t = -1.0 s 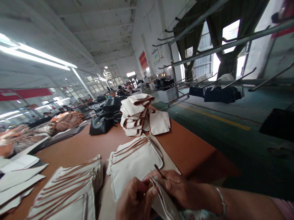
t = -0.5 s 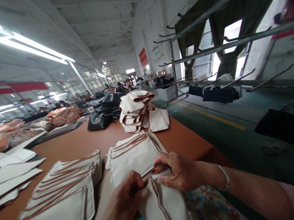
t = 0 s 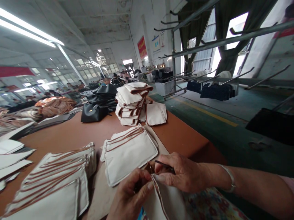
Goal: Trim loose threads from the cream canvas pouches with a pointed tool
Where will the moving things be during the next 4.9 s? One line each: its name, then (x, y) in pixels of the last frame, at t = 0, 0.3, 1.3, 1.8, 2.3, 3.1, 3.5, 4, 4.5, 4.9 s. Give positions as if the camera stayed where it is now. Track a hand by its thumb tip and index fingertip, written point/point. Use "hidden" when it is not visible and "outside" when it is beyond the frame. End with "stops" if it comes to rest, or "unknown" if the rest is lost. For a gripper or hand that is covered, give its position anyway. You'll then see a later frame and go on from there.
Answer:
pointed thread snips: (164, 165) (162, 167) (166, 156) (165, 159) (165, 167) (165, 157) (165, 157) (163, 159) (164, 160) (168, 161)
cream canvas pouch with brown trim: (164, 199) (165, 197) (167, 193) (169, 194) (170, 196) (166, 190) (168, 190) (168, 192) (170, 194) (166, 194)
left hand: (154, 182)/(152, 187) (154, 182)/(155, 185) (150, 178)/(153, 176) unknown
right hand: (160, 183)/(159, 177) (161, 177)/(158, 178) (164, 177)/(160, 179) (159, 178)/(160, 182) (161, 183)/(164, 188) (160, 171)/(164, 174) (159, 170)/(164, 173) (162, 174)/(162, 175) (163, 181)/(161, 173) (162, 175)/(162, 176)

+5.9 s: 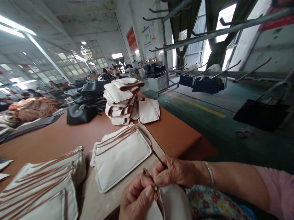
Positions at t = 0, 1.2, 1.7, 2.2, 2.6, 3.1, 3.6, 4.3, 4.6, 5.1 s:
pointed thread snips: (161, 161) (165, 147) (159, 147) (159, 151) (158, 164) (166, 154) (162, 158) (162, 163) (167, 171) (172, 179)
cream canvas pouch with brown trim: (168, 202) (170, 194) (164, 190) (157, 194) (163, 200) (167, 196) (169, 198) (170, 199) (168, 200) (169, 203)
right hand: (157, 185)/(159, 186) (163, 163)/(164, 161) (158, 172)/(157, 165) (157, 178)/(149, 168) (156, 183)/(157, 181) (155, 164)/(161, 172) (162, 180)/(161, 180) (165, 177)/(161, 177) (165, 178)/(163, 182) (170, 182)/(167, 181)

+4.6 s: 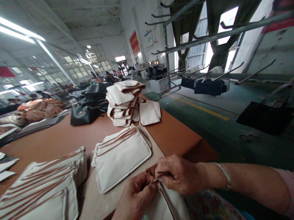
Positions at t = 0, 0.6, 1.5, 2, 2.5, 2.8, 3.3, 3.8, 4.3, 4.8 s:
pointed thread snips: (164, 174) (169, 181) (165, 160) (169, 161) (147, 95) (141, 127) (137, 123) (136, 132) (134, 147) (148, 154)
cream canvas pouch with brown trim: (166, 203) (167, 206) (168, 202) (173, 176) (148, 105) (150, 114) stops
cream canvas pouch with brown trim: (123, 161) (123, 161) (123, 161) (123, 161) (123, 161) (122, 160) (122, 165) (128, 172) (137, 183) (144, 199)
left hand: (159, 183)/(158, 191) (161, 183)/(157, 195) (156, 176)/(156, 194) unknown
right hand: (162, 180)/(160, 184) (167, 184)/(164, 183) (161, 181)/(163, 180) (172, 177)/(170, 171) (148, 101)/(147, 98) (141, 132)/(141, 133) (135, 127)/(132, 129) (127, 138)/(128, 137) (130, 162)/(120, 162) (140, 186)/(141, 175)

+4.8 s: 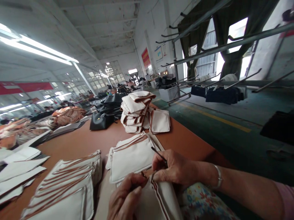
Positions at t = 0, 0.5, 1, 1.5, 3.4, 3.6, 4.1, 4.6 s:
pointed thread snips: (160, 156) (164, 172) (165, 169) (164, 170) (165, 171) (165, 177) (166, 170) (166, 170)
cream canvas pouch with brown trim: (156, 200) (169, 217) (169, 212) (168, 215) (172, 212) (171, 216) (165, 212) (173, 215)
right hand: (154, 183)/(154, 174) (165, 189)/(166, 191) (162, 190)/(165, 191) (163, 193)/(161, 190) (163, 191)/(161, 194) (165, 198)/(164, 198) (164, 193)/(164, 192) (166, 192)/(165, 189)

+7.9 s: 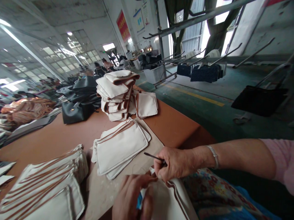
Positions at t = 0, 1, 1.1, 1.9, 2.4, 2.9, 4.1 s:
pointed thread snips: (156, 158) (165, 154) (164, 146) (144, 147) (150, 154) (153, 162) (158, 157)
cream canvas pouch with brown trim: (170, 199) (163, 194) (160, 194) (135, 207) (159, 200) (167, 196) (170, 194)
right hand: (163, 180)/(161, 181) (166, 174)/(166, 171) (165, 165)/(166, 165) (141, 175)/(140, 168) (151, 177)/(142, 168) (156, 173)/(157, 176) (158, 178)/(158, 175)

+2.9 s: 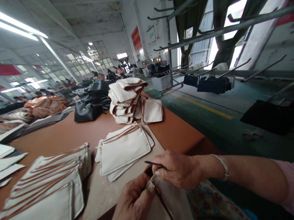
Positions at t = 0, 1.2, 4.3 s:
pointed thread snips: (157, 164) (161, 161) (165, 160)
cream canvas pouch with brown trim: (168, 199) (171, 198) (174, 197)
left hand: (157, 186)/(154, 197) (160, 180)/(157, 190) (164, 180)/(161, 195)
right hand: (159, 176)/(159, 178) (161, 181)/(160, 179) (160, 175)/(165, 176)

